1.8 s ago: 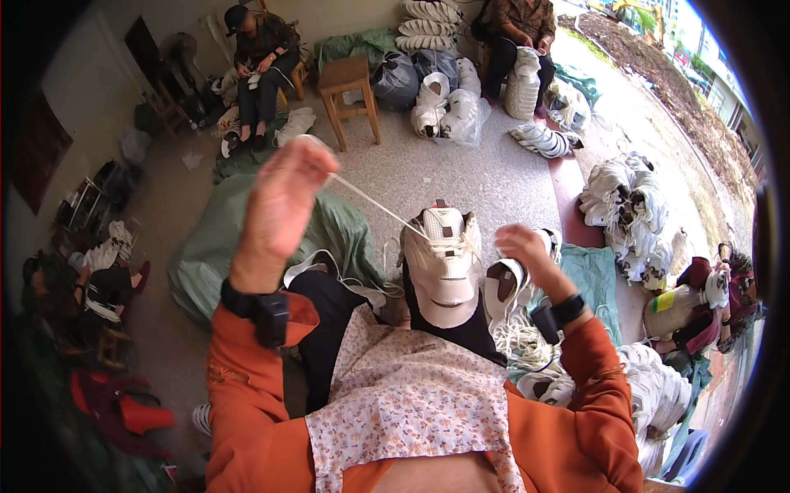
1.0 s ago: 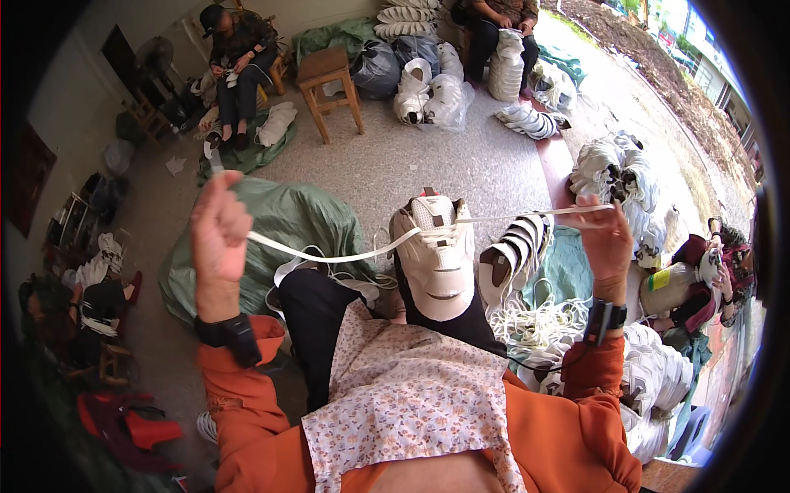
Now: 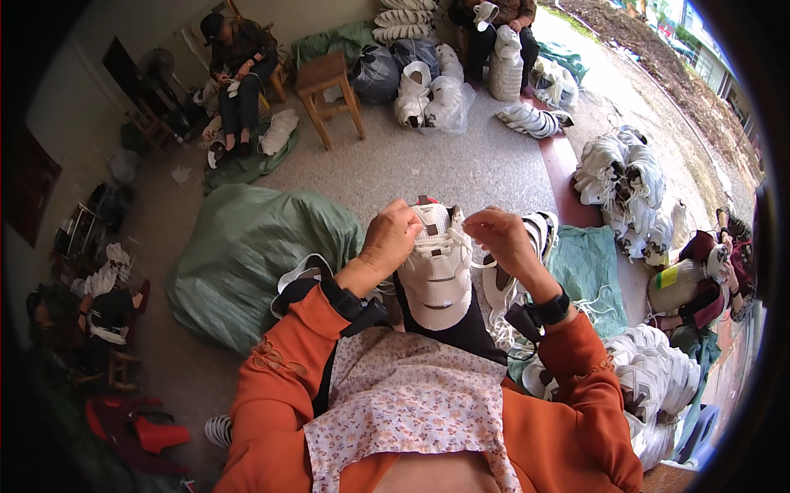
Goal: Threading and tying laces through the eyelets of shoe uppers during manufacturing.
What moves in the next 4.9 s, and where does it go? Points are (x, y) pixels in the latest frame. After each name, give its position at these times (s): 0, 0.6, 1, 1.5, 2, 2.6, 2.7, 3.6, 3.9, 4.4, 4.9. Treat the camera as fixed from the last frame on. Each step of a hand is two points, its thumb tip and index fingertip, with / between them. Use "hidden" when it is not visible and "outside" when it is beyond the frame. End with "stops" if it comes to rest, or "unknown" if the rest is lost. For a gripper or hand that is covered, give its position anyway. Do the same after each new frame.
right hand: (469, 232)/(466, 225) (448, 229)/(446, 227) (452, 233)/(446, 229) (452, 227)/(449, 223) (451, 231)/(448, 230) (445, 231)/(443, 228) (448, 232)/(448, 229) (446, 233)/(446, 234) (441, 235)/(439, 235) (438, 231)/(434, 232) (449, 226)/(451, 225)

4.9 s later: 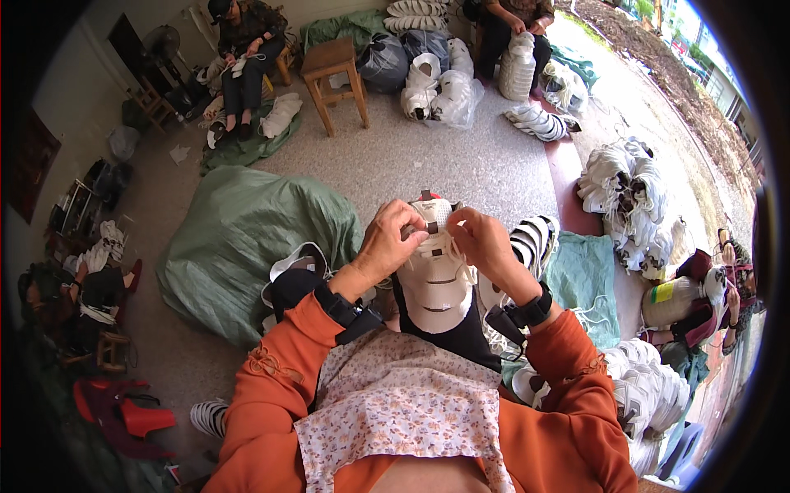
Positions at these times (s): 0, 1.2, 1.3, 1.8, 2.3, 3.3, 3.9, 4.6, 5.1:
white shoelace: (437, 245) (437, 239) (435, 228) (431, 234) (438, 244) (440, 235) (436, 231) (438, 240) (437, 248)
left hand: (421, 235)/(418, 226) (403, 218)/(399, 215) (330, 185)/(329, 185) (295, 249)/(291, 241) (423, 234)/(426, 227) (426, 226)/(418, 226) (419, 204)/(411, 206) (407, 230)/(393, 218) (397, 257)/(393, 256)
right hand: (452, 225)/(454, 224) (495, 205)/(487, 194) (581, 164)/(573, 148) (537, 237)/(533, 237) (456, 236)/(453, 232) (463, 224)/(469, 226) (473, 219)/(474, 234) (519, 222)/(509, 225) (523, 222)/(513, 220)

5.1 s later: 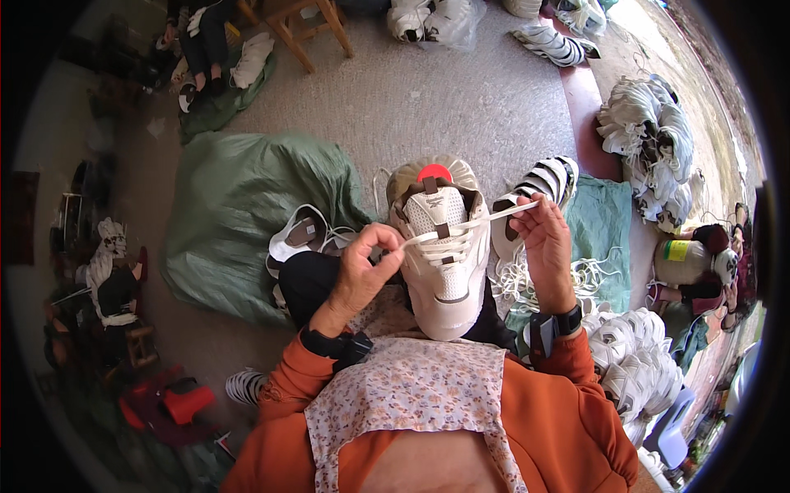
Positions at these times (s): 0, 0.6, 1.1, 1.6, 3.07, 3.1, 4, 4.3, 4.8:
left hand: (398, 253)/(394, 252) (375, 249)/(367, 267) (433, 227)/(434, 215) (455, 217)/(457, 210) (412, 187)/(410, 191) (397, 179)/(396, 184) (395, 224)/(405, 257) (396, 223)/(400, 231) (268, 230)/(275, 228)
right hand: (546, 201)/(534, 196) (574, 207)/(565, 200) (634, 227)/(629, 223) (491, 224)/(488, 218) (476, 222)/(464, 199) (477, 221)/(464, 199) (459, 213)/(459, 205) (466, 194)/(467, 193) (462, 179)/(457, 169)

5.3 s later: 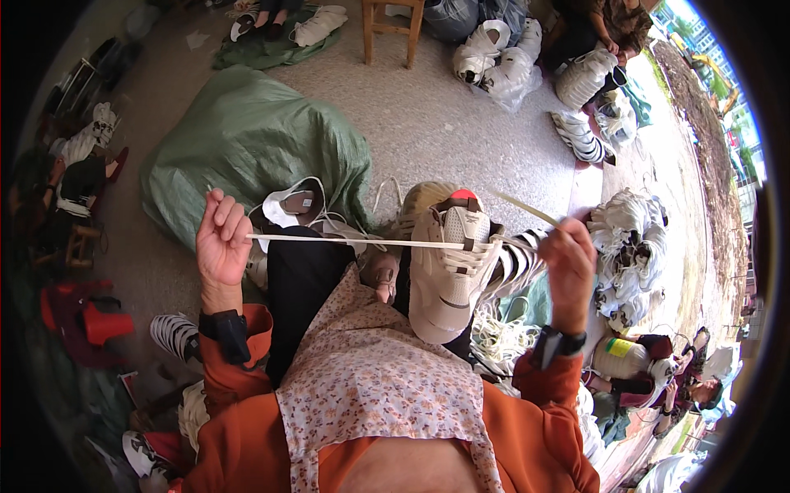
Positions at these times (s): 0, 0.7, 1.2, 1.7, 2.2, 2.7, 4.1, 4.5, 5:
white shoelace: (459, 249) (456, 254) (443, 247) (439, 252) (445, 254) (464, 247) (480, 247) (492, 265) (492, 249)
left hand: (208, 195)/(217, 196) (425, 244)/(417, 254) (430, 239)/(421, 250) (430, 234)/(439, 205) (429, 248)/(430, 228) (443, 259)/(445, 239) (490, 228)/(501, 220) (493, 252)/(499, 244) (516, 236)/(512, 238)
right hand: (566, 237)/(559, 230) (475, 263)/(470, 250) (453, 249)/(455, 247) (461, 244)/(459, 238) (452, 243)/(448, 236) (476, 198)/(469, 202) (613, 226)/(609, 210) (636, 307)/(628, 285) (645, 239)/(642, 211)

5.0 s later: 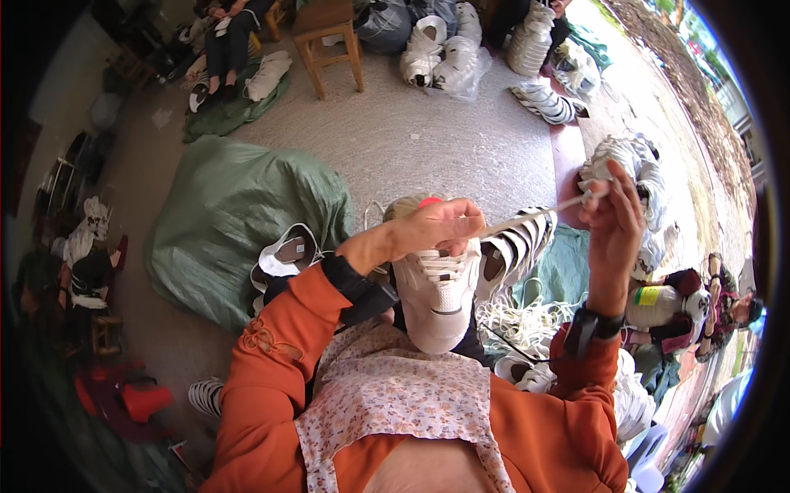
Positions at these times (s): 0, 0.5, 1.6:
white shoelace: (463, 249) (439, 270) (437, 248)
left hand: (482, 230)/(483, 232) (512, 233)/(528, 236) (327, 244)/(327, 231)
right hand: (620, 188)/(609, 160) (471, 230)/(471, 217) (569, 229)/(551, 227)

